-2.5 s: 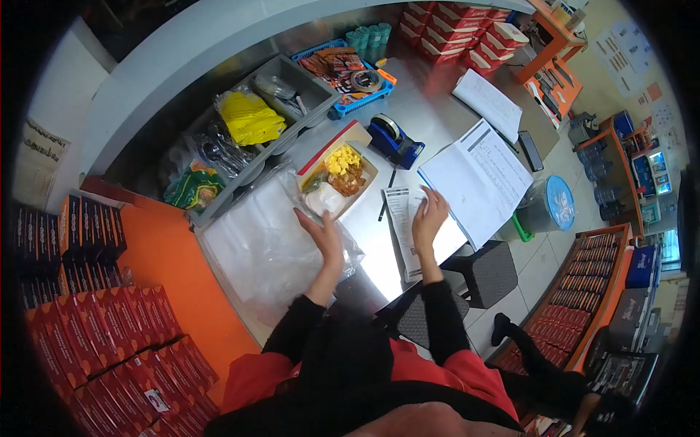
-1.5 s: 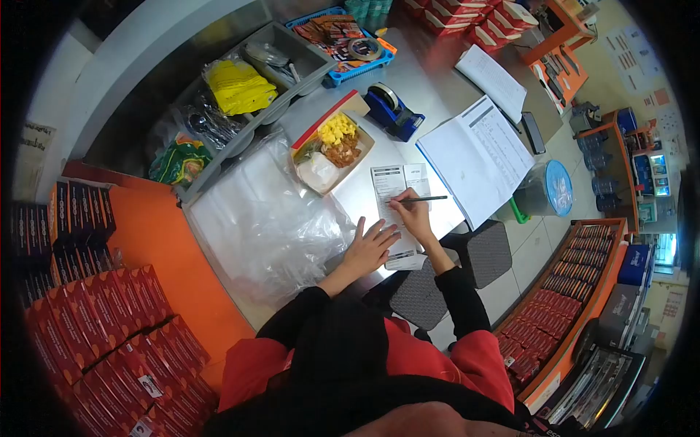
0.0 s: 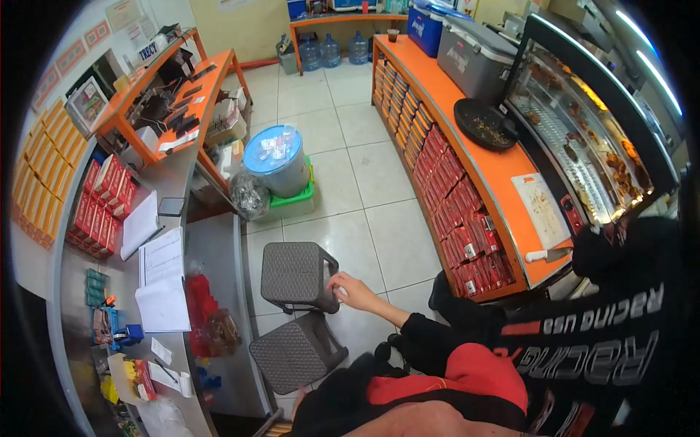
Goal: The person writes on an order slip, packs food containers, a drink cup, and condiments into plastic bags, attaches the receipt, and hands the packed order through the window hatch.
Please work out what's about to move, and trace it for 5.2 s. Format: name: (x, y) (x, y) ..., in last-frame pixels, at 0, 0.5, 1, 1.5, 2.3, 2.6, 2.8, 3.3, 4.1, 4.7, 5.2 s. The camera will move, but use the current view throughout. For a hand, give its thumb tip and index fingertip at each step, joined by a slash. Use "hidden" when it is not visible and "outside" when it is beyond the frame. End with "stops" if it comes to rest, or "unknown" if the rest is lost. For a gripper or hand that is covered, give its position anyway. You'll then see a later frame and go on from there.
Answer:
sealed plastic drink cup: (393, 35) (393, 35) (393, 35) (391, 29) (356, 78) (333, 114) (329, 133) (331, 251) outside (198, 434) (171, 408)
left hand: (307, 391)/(296, 378) (312, 288)/(307, 286) (336, 120)/(332, 118) (351, 129)/(347, 135) (395, 149)/(394, 158) (368, 144)/(356, 157) (351, 133)/(327, 146) (329, 230)/(325, 267) outside (207, 430)/(192, 435) (180, 417)/(166, 423)
right hand: (337, 292)/(332, 288) (358, 164)/(354, 160) (389, 67)/(388, 67) (388, 36)/(398, 31) (341, 65)/(340, 54) (344, 119)/(328, 113) (341, 149)/(321, 149) (328, 232)/(307, 255) (276, 407)/(274, 410) (161, 348)/(161, 341) (155, 352)/(157, 348)

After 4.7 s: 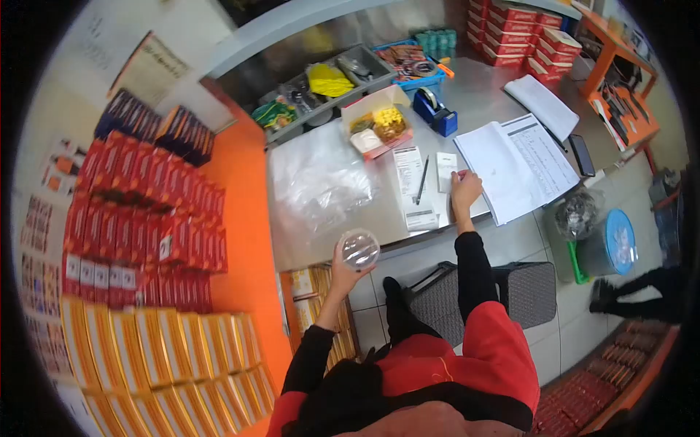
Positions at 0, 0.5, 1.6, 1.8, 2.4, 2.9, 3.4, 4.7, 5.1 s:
sealed plastic drink cup: (359, 250) (378, 200) (378, 200) (378, 200) (378, 200) (378, 200) (379, 199) (373, 194) (371, 185)
white sticker label: (446, 172) (447, 167) (320, 125) (323, 132) (361, 159) (399, 219) (388, 220) (371, 195) (375, 194)
white sticker backing paper: (446, 172) (448, 169) (335, 139) (340, 145) (292, 157) (310, 148) stops
left hand: (374, 267)/(351, 238) (382, 227)/(354, 197) (322, 121)/(321, 117) (325, 125)/(323, 122) (289, 151)/(270, 135) (376, 244)/(347, 205) (380, 230)/(353, 181) (357, 220)/(363, 206) (322, 174)/(331, 155)
right hand: (455, 174)/(463, 174) (453, 170)/(458, 172) (330, 130)/(331, 122) (335, 137)/(337, 131) (369, 162)/(374, 156) (399, 235)/(404, 230) (398, 226)/(402, 221) (376, 210)/(370, 193) (391, 125)/(388, 114)

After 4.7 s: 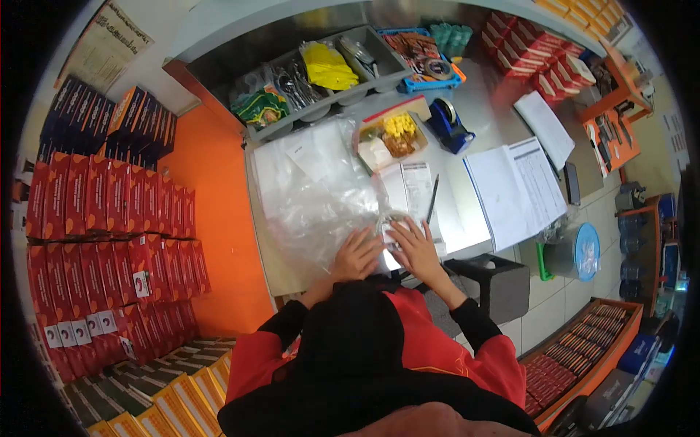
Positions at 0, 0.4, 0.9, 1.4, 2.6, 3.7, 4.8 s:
red meal box: (392, 138) (392, 138) (392, 133) (410, 134) (406, 142) stops
clear plastic bag: (319, 202) (319, 202) (319, 202) (319, 202) (317, 215) (324, 197) (286, 202)
left hand: (376, 259)/(383, 245) (354, 226)/(365, 203) (358, 126)/(355, 117) (380, 140)/(376, 113) (283, 184)/(282, 179) (292, 190)/(282, 176) (240, 242)/(243, 219)
right hand: (397, 250)/(392, 233) (432, 166)/(430, 152) (431, 109)/(433, 106) (439, 136)/(443, 119) (308, 208)/(308, 204) (302, 185)/(299, 181) (247, 231)/(249, 217)

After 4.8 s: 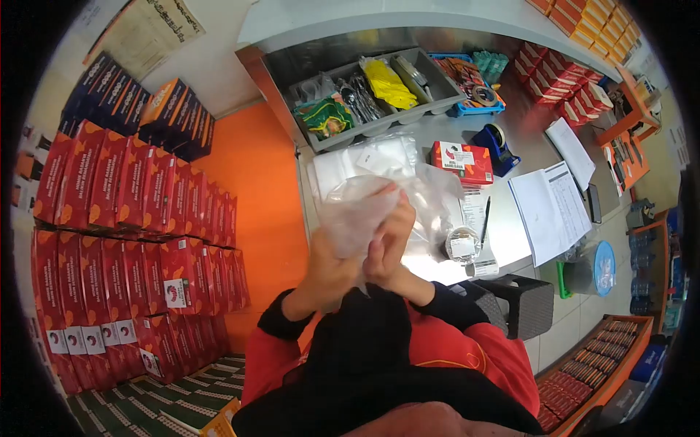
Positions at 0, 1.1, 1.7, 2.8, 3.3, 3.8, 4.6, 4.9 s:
red meal box: (462, 163) (462, 163) (462, 163) (462, 163) (462, 163) (461, 166) (374, 208) (328, 165)
clear plastic bag: (366, 213) (357, 207) (317, 181) (300, 183) (269, 119) (350, 184) (342, 160) (353, 188)
left hand: (367, 247)/(372, 223) (329, 205)/(332, 200) (248, 203)/(250, 210) (278, 218)/(241, 206) (231, 231)/(222, 221) (330, 213)/(325, 208) (319, 190)/(322, 182) (448, 231)/(447, 211)
right hand: (371, 236)/(373, 222) (340, 199)/(339, 199) (372, 155)/(369, 146) (340, 148)/(331, 132) (400, 126)/(387, 110) (465, 171)/(458, 146) (378, 181)/(364, 195) (340, 157)/(324, 163)

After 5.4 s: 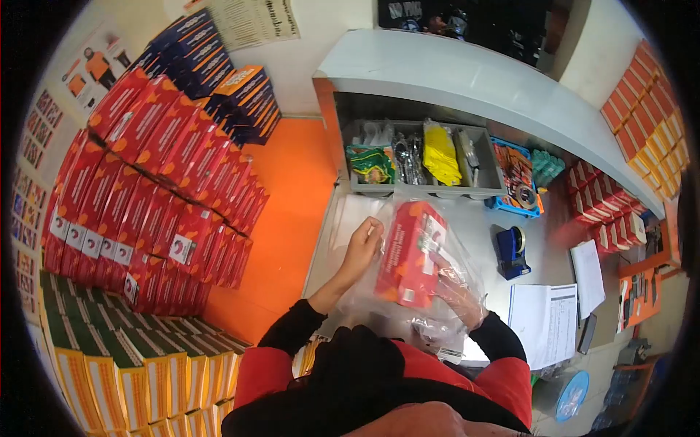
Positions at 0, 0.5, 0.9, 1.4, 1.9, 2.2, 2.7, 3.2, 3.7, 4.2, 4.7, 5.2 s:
red meal box: (413, 253) (378, 231) (384, 228) stops
clear plastic bag: (413, 268) (384, 248) (387, 236) (389, 234) (383, 246) (382, 246) (374, 238) (382, 232) (392, 244) stops
thin black wrapped straw: hidden hidden hidden hidden (453, 166) (384, 216) (360, 218) (371, 202) stops
yellow pack of plastic gloves: (441, 153) (441, 153) (441, 153) (443, 143) (437, 145) (437, 145) (437, 145) (437, 147) (439, 162) (446, 214) (431, 234) (445, 188)
clear disposable plastic glove: hidden hidden hidden hidden hidden hidden hidden hidden hidden hidden (460, 186) (507, 177)
left hand: (381, 229)/(381, 230) (380, 275)/(390, 273) (370, 248)/(346, 214) (351, 258)/(325, 226) (347, 261)/(334, 247) (341, 244)/(331, 226) (324, 229)/(321, 212) (336, 226)/(333, 213) (371, 186)/(363, 163) (443, 197)/(450, 165) (445, 204)/(454, 192) (470, 164)/(484, 154)
right hand: (434, 252)/(415, 251) (389, 232)/(386, 232) (438, 186)/(436, 189) (442, 178)/(450, 171) (462, 170)/(467, 176) (399, 227)/(393, 232) (380, 209)/(381, 210) (447, 156)/(448, 143) (440, 140)/(439, 134) (456, 187)/(456, 172) (468, 168)/(466, 170) (534, 183)/(526, 177)

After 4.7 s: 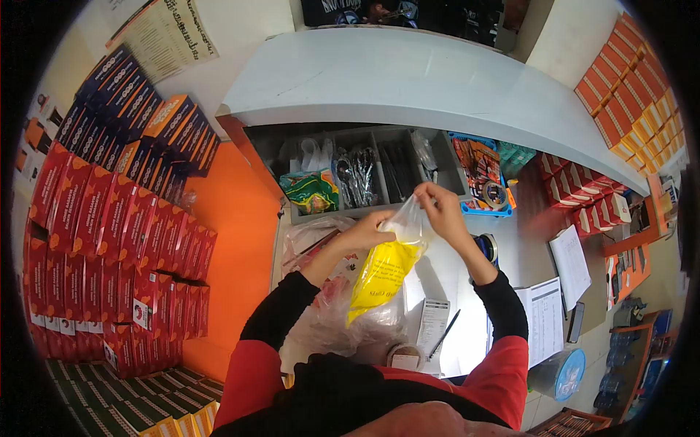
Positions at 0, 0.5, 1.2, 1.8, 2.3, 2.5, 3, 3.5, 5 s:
clear plastic bag: (339, 300) (339, 300) (339, 300) (339, 300) (324, 291) (312, 297) (312, 303) (331, 295) (345, 295)
yellow pack of plastic gloves: (383, 273) (394, 217) (390, 169) (441, 170) (451, 169) stops
clear disposable plastic glove: (411, 215) (469, 194) (491, 222) (462, 252) (297, 283) hidden hidden hidden hidden
left hand: (395, 238)/(406, 220) (420, 188)/(438, 172) (443, 174)/(457, 164) (416, 163)/(411, 147) (277, 320)/(280, 310) (281, 315)/(282, 308) (244, 271)/(254, 258) (265, 237)/(253, 185) (378, 272)/(389, 263)
right hand: (418, 194)/(416, 195) (503, 199)/(494, 193) (521, 242)/(517, 232) (477, 257)/(501, 226) (288, 294)/(283, 287) (283, 306)/(279, 303) (369, 246)/(396, 231) (391, 237)/(395, 211) (343, 263)/(339, 243)

